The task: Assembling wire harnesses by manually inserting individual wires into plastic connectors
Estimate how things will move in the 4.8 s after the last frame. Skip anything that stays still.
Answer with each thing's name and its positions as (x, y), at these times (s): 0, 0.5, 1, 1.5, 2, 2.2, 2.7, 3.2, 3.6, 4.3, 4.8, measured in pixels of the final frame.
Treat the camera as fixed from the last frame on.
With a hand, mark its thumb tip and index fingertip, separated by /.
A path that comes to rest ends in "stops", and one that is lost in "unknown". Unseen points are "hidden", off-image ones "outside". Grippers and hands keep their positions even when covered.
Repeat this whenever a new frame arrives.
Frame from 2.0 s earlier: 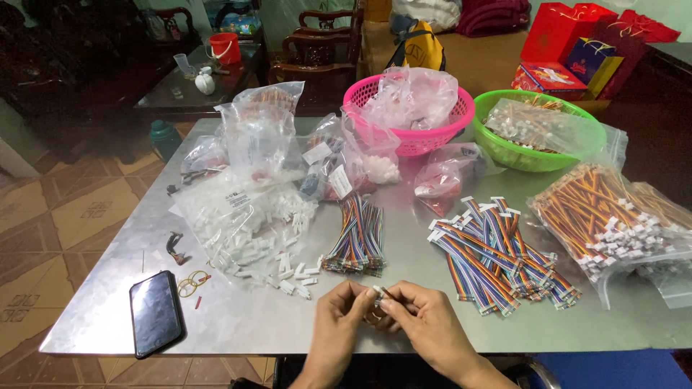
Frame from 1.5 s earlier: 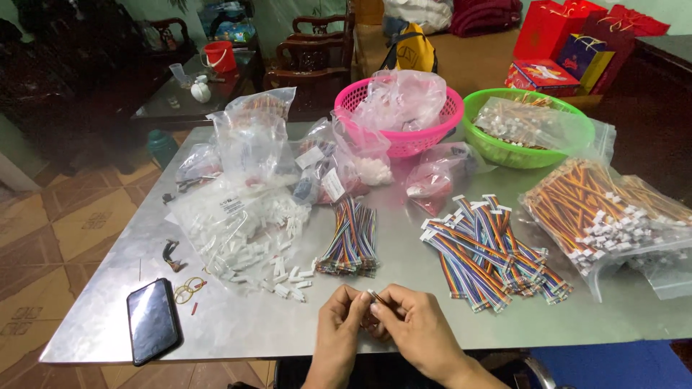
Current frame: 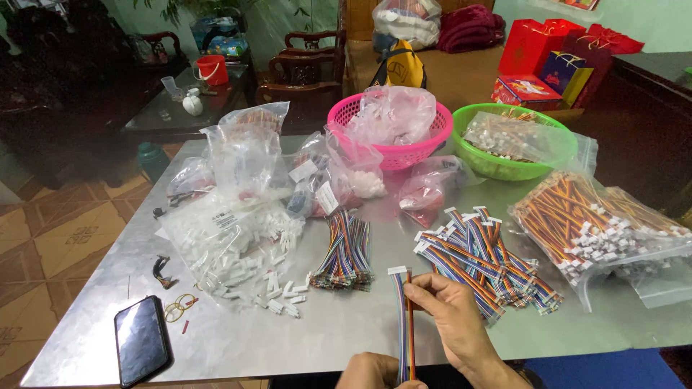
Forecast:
rainbow ribbon cable with white connector: (405, 326) (404, 367) (417, 360) (410, 363) (411, 361) (412, 359) (393, 331) (388, 324) (388, 324) (383, 321) hidden
right hand: (404, 289)/(403, 292) (373, 325)/(378, 334) (385, 310)/(383, 319) (379, 318)/(378, 327) (381, 317)/(386, 327) (385, 316)/(390, 328) (381, 318)/(380, 326) (381, 316)/(378, 322) (379, 315)/(377, 323) (381, 315)/(383, 324) (350, 262)/(364, 258)

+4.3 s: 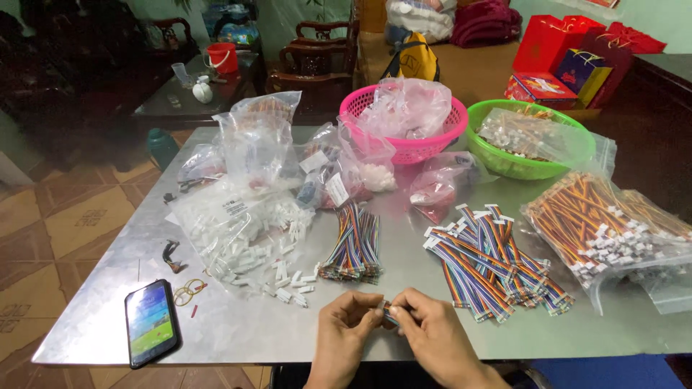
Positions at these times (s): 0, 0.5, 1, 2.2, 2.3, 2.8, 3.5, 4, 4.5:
rainbow ribbon cable: hidden hidden (389, 257) (405, 303) (406, 302) (429, 319) (415, 366) (424, 378) (407, 326)
left hand: (384, 312)/(382, 303) (359, 298)/(358, 284) (373, 300)/(375, 305) (393, 345)/(388, 359) (396, 346)/(387, 362) (405, 362)/(399, 372) (393, 328)/(390, 320) (395, 334)/(387, 339) (385, 318)/(378, 328)
right hand: (392, 310)/(393, 320) (361, 257)/(374, 253) (389, 290)/(388, 280) (386, 334)/(381, 331) (386, 333)/(386, 333) (415, 302)/(420, 302) (387, 331)/(408, 342) (390, 349)/(404, 352) (386, 329)/(402, 341)

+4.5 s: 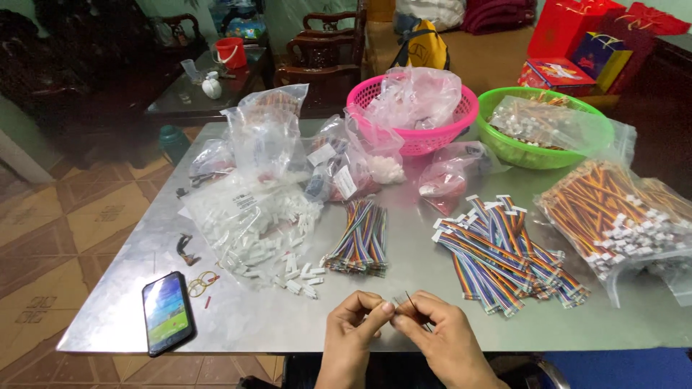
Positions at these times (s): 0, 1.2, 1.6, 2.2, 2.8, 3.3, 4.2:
rainbow ribbon cable: (413, 313) (415, 301) (412, 299) (409, 306) (412, 307) (412, 306) (409, 312)
small white plastic connector: hidden hidden (372, 285) (383, 296) (387, 300) (392, 302) (386, 303)
left hand: (391, 305)/(385, 315) (320, 285)/(321, 282) (365, 285)/(376, 283) (382, 294)/(387, 291) (384, 297)/(390, 292) (390, 308)/(393, 295) (383, 302)/(385, 296)
right hand: (392, 316)/(409, 328) (405, 301)/(411, 315) (404, 301)/(412, 314) (398, 307)/(395, 316) (400, 307)/(409, 322) (408, 309)/(415, 322) (400, 309)/(403, 320)

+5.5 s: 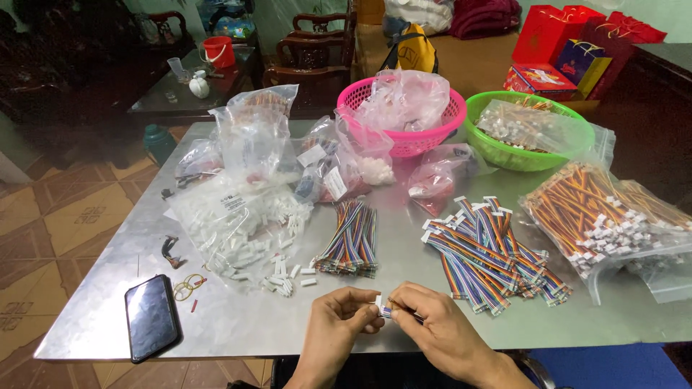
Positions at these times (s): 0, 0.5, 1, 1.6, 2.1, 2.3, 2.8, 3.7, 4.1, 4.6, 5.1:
left hand: (378, 307)/(380, 299) (378, 305)/(378, 295) (384, 309)/(384, 301) (385, 309)/(384, 302) (378, 305)/(381, 298) (377, 304)/(379, 297) (380, 306)/(381, 299) (378, 307)/(381, 302) (375, 302)/(377, 296) (382, 303)/(381, 320) (378, 299)/(375, 318)

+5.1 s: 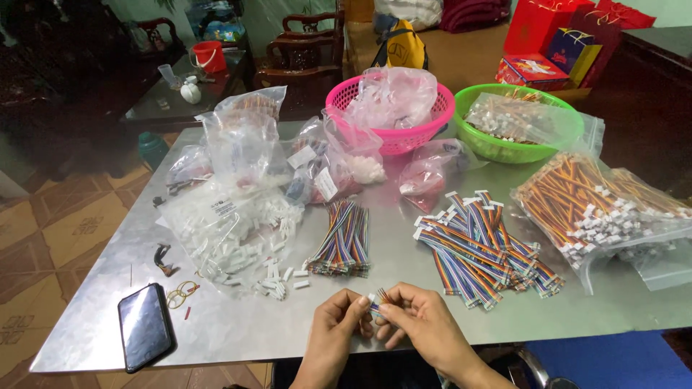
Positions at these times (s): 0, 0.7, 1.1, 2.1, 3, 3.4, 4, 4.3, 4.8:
rainbow ribbon cable: (387, 306) (388, 309) (423, 310) (400, 295) (409, 360) (424, 350) (430, 349) (422, 353) (418, 355)
small white plastic connector: (373, 299) (374, 299) (418, 255) (389, 236) (378, 325) (363, 334) (367, 327) (370, 309) (374, 311)
left hand: (368, 299)/(366, 318) (368, 299)/(366, 318) (421, 354)/(414, 350) (406, 346)/(387, 350) (381, 310)/(379, 318) (376, 319)/(377, 310) (371, 316)/(366, 313) (368, 307)/(371, 300) (372, 308)/(376, 304)
right hand: (377, 308)/(378, 315) (374, 314)/(384, 326) (412, 271)/(410, 277) (399, 307)/(401, 311) (384, 327)/(391, 332) (394, 303)/(392, 311) (407, 292)/(400, 298) (395, 308)/(398, 318) (388, 313)/(389, 325)

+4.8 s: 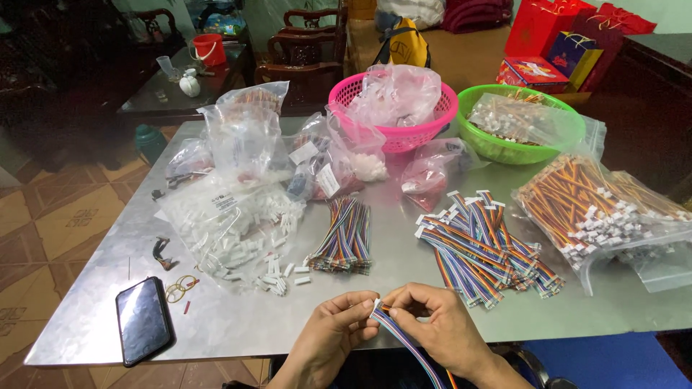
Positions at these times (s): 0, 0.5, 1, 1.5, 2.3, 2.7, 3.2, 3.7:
rainbow ribbon cable: (419, 352) (421, 352) (417, 349) (401, 325) (402, 315) (403, 318) (395, 305) hidden
left hand: (373, 305)/(378, 300) (375, 305)/(380, 303) (383, 311)/(383, 302) (379, 308)/(377, 298) (376, 303)/(374, 295) (379, 306)/(377, 297) (377, 304)/(376, 292) (346, 287)/(341, 275)
right hand: (390, 310)/(392, 322) (392, 309)/(396, 321) (395, 308)/(399, 321) (392, 306)/(387, 316) (389, 306)/(388, 315) (390, 305)/(388, 315) (394, 295)/(394, 304) (335, 258)/(355, 249)

